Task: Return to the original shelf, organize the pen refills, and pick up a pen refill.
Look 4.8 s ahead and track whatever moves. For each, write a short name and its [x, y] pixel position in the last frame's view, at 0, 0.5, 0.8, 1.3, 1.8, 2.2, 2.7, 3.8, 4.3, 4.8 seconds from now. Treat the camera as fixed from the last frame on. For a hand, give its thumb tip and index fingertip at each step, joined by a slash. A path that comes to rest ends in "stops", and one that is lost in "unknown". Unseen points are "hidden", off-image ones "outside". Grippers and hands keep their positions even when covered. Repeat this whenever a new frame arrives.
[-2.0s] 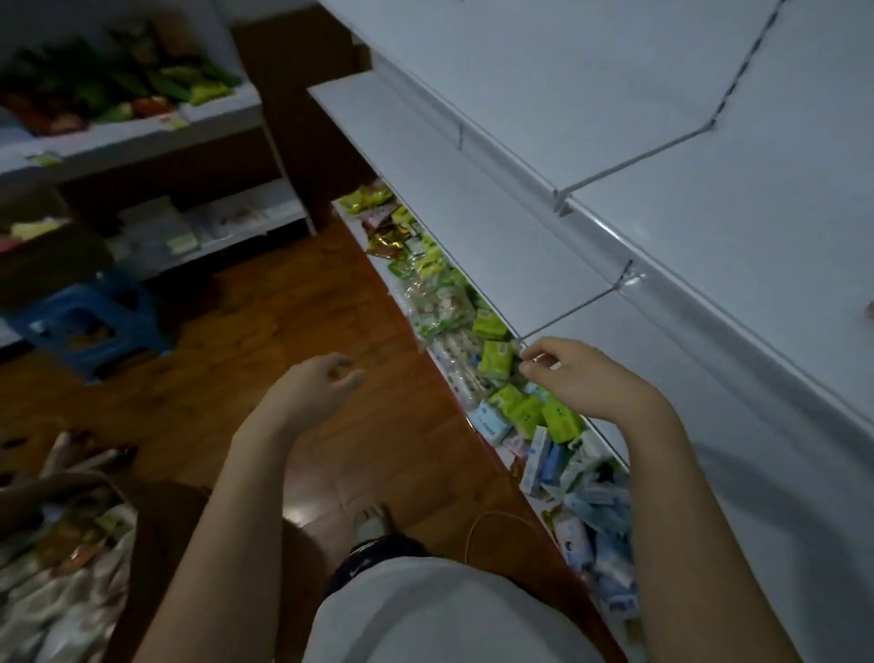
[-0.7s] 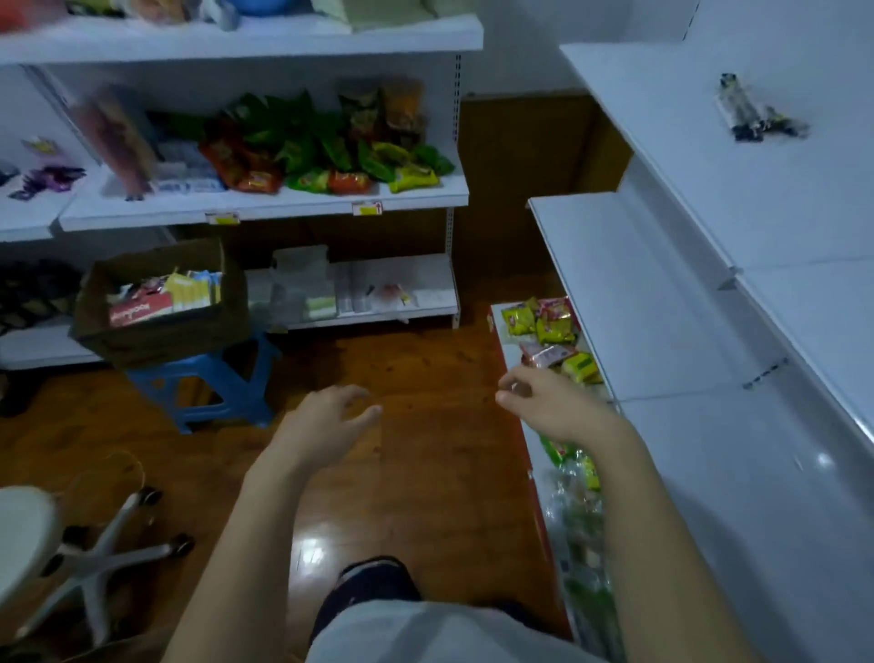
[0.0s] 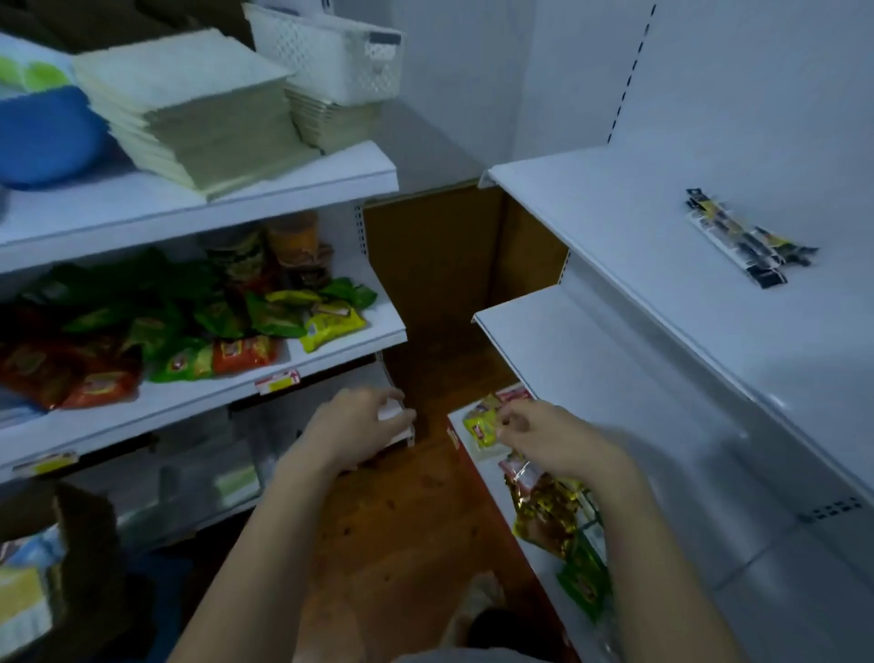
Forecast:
bunch of packaged pen refills: hidden hidden hidden [716, 226] [719, 156] [720, 158] [686, 229] [712, 144] [705, 166] [740, 192]
bunch of packaged pen refills: hidden hidden hidden [725, 249] [698, 231] [709, 239] [823, 230] [772, 217] [819, 200] [793, 239]
left hand: [416, 407]/[405, 392] [591, 176]/[596, 177] [654, 206]/[672, 199] [695, 219]/[703, 224] [688, 166]/[693, 166] [694, 166]/[701, 167] [695, 245]/[711, 239] [685, 158]/[692, 157] [706, 174]/[715, 177] [732, 208]/[737, 215]
right hand: [492, 424]/[489, 415] [639, 180]/[626, 185] [748, 216]/[746, 211] [789, 227]/[765, 227] [709, 229]/[731, 232] [773, 223]/[766, 219] [807, 233]/[798, 254] [773, 249]/[774, 223] [799, 183]/[759, 203] [775, 224]/[728, 248]

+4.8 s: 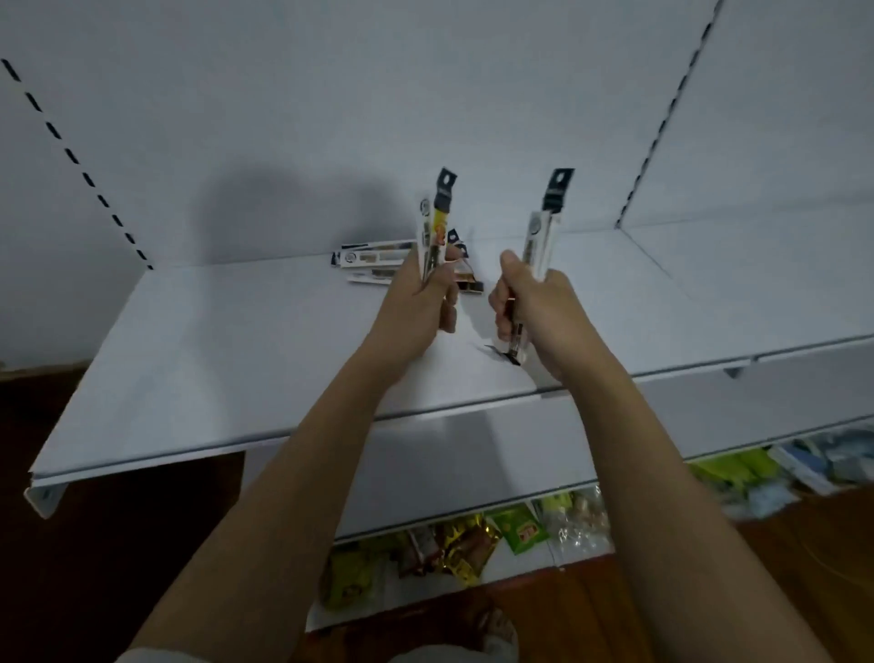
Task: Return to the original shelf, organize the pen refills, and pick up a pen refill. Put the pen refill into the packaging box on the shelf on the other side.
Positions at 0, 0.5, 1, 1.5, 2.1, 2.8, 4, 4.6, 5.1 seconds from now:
bunch of packaged pen refills: [434, 243] [700, 463] outside outside outside outside outside outside outside
bunch of packaged pen refills: [537, 260] outside hidden outside outside outside outside outside outside
left hand: [442, 261]/[457, 265] [727, 472]/[730, 494] outside outside outside outside outside outside outside
right hand: [502, 255]/[500, 301] outside unknown

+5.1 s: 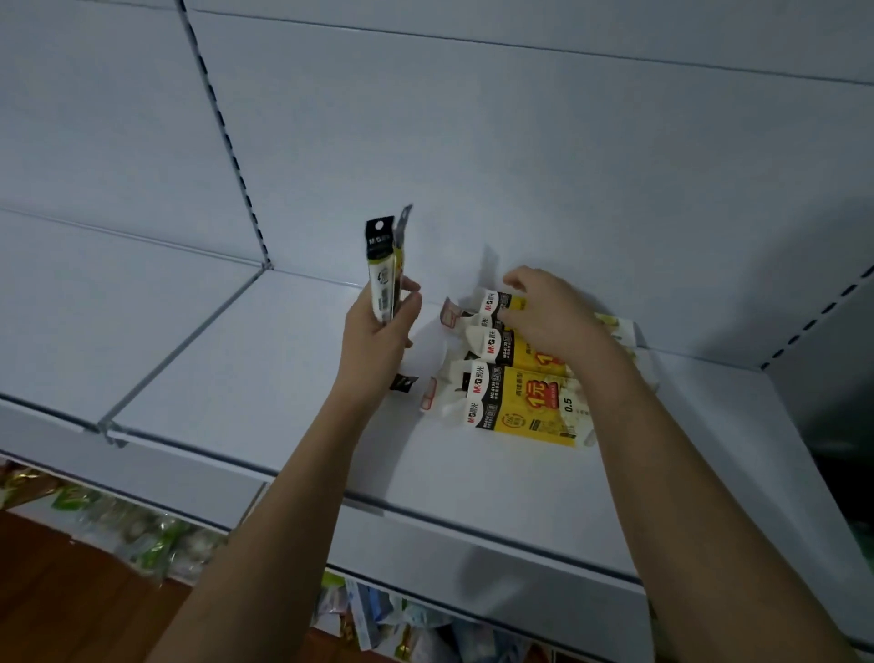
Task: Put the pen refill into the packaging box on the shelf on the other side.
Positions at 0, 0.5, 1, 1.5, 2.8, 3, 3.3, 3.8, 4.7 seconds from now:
bunch of packaged pen refills: [386, 284] [384, 294] [428, 21] [536, 98] [522, 180] [500, 190] [509, 202] hidden hidden
bunch of packaged pen refills: [386, 284] [384, 294] [428, 21] [536, 98] [522, 180] [500, 190] [509, 202] hidden hidden
yellow pen refill box: [549, 317] [544, 314] [536, 269] [538, 282] [536, 272] [527, 273] [529, 267] [573, 316] [493, 385]
left hand: [415, 296]/[417, 291] [411, 290]/[411, 318] [443, 43]/[461, 45] [550, 86]/[541, 102] [558, 148]/[530, 146] [504, 159]/[504, 143] [520, 194]/[513, 195] [493, 264]/[503, 254] [92, 628]/[93, 592]
right hand: [501, 311]/[505, 280] [495, 323]/[498, 287] [533, 263]/[554, 206] [531, 265]/[554, 220] [524, 263]/[543, 216] [517, 266]/[531, 219] [520, 261]/[536, 208] [539, 320]/[539, 290] [140, 565]/[139, 574]

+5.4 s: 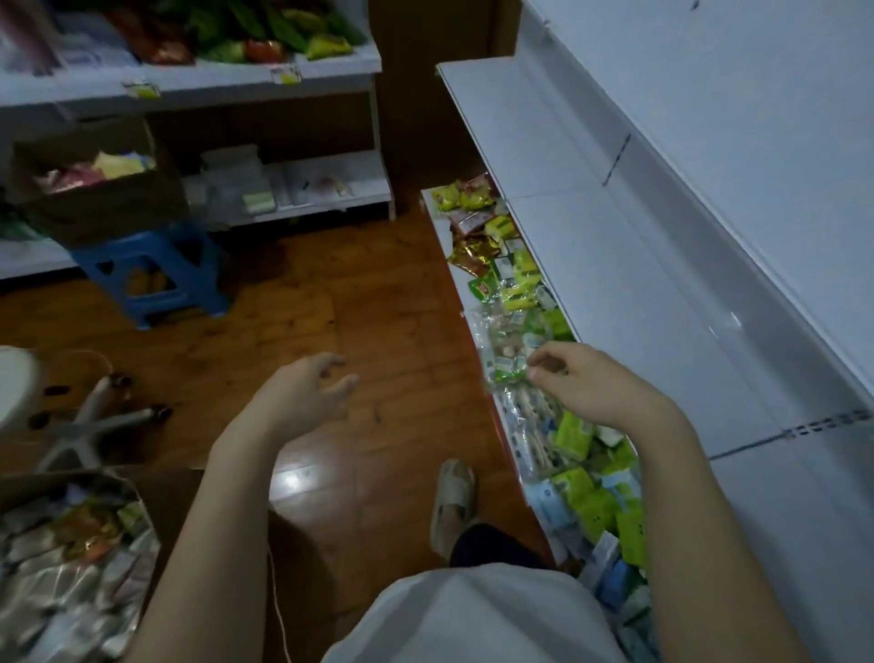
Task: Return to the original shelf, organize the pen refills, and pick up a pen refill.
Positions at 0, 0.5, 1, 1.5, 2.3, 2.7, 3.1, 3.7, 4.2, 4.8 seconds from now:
left hand: [360, 370]/[346, 354] [331, 190]/[318, 188] [299, 86]/[294, 89] outside outside outside outside outside outside outside
right hand: [526, 364]/[523, 363] [449, 166]/[449, 171] [399, 68]/[403, 77] outside outside outside outside outside outside outside

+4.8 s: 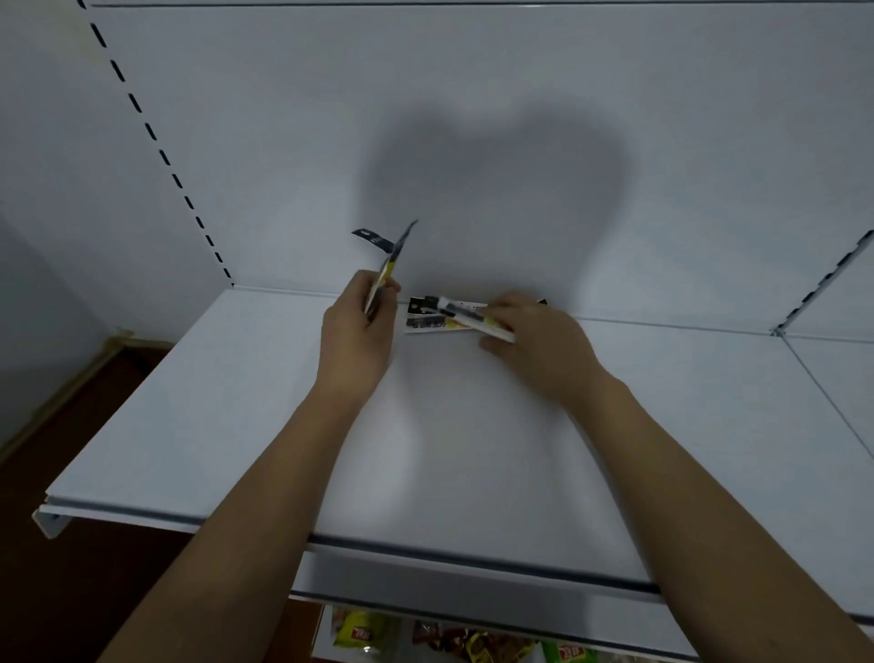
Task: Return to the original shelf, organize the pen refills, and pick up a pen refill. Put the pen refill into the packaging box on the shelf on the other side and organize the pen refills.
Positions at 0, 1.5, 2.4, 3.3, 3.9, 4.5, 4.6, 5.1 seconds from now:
bunch of packaged pen refills: [385, 271] [445, 300] [863, 621] hidden hidden hidden hidden hidden
bunch of packaged pen refills: [478, 321] [573, 318] outside hidden hidden hidden hidden hidden
left hand: [384, 292]/[397, 295] [486, 312]/[466, 300] outside unknown
right hand: [484, 335]/[481, 321] [526, 307]/[535, 323] outside unknown

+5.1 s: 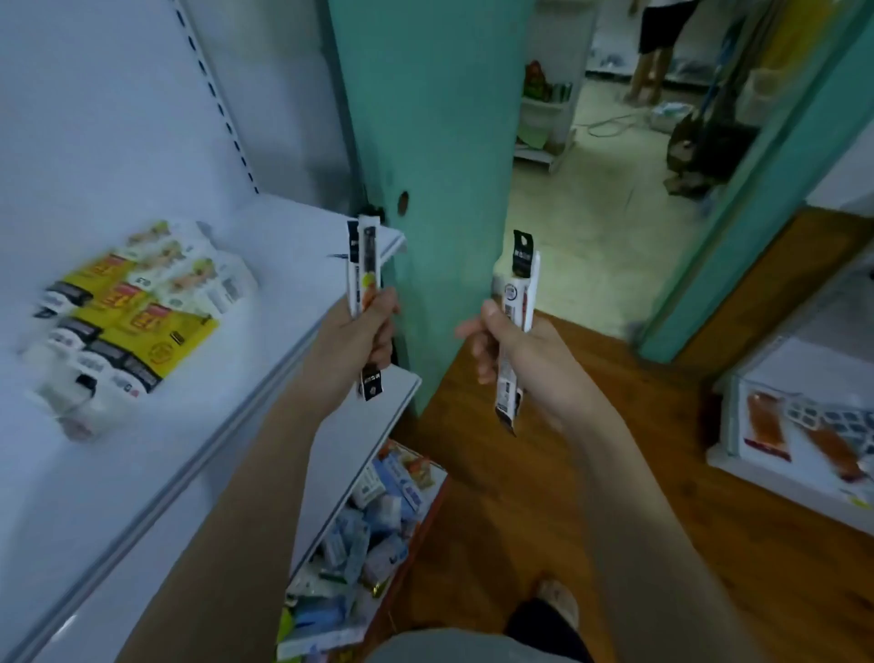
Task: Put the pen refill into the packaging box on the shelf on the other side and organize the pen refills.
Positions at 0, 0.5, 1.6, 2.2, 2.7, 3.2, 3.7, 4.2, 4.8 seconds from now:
bunch of packaged pen refills: [366, 298] [324, 225] outside outside outside outside outside outside outside
bunch of packaged pen refills: [515, 328] [351, 228] outside outside outside outside outside outside outside
yellow pen refill box: [109, 268] [109, 268] [124, 267] [84, 271] [22, 259] [39, 254] [42, 258] [32, 263] [59, 239]
left hand: [389, 294]/[393, 319] [348, 205]/[367, 237] outside outside outside outside outside outside outside
right hand: [488, 301]/[458, 336] [311, 192]/[333, 244] [38, 279]/[14, 278] [49, 304]/outside outside outside outside outside [6, 196]/outside

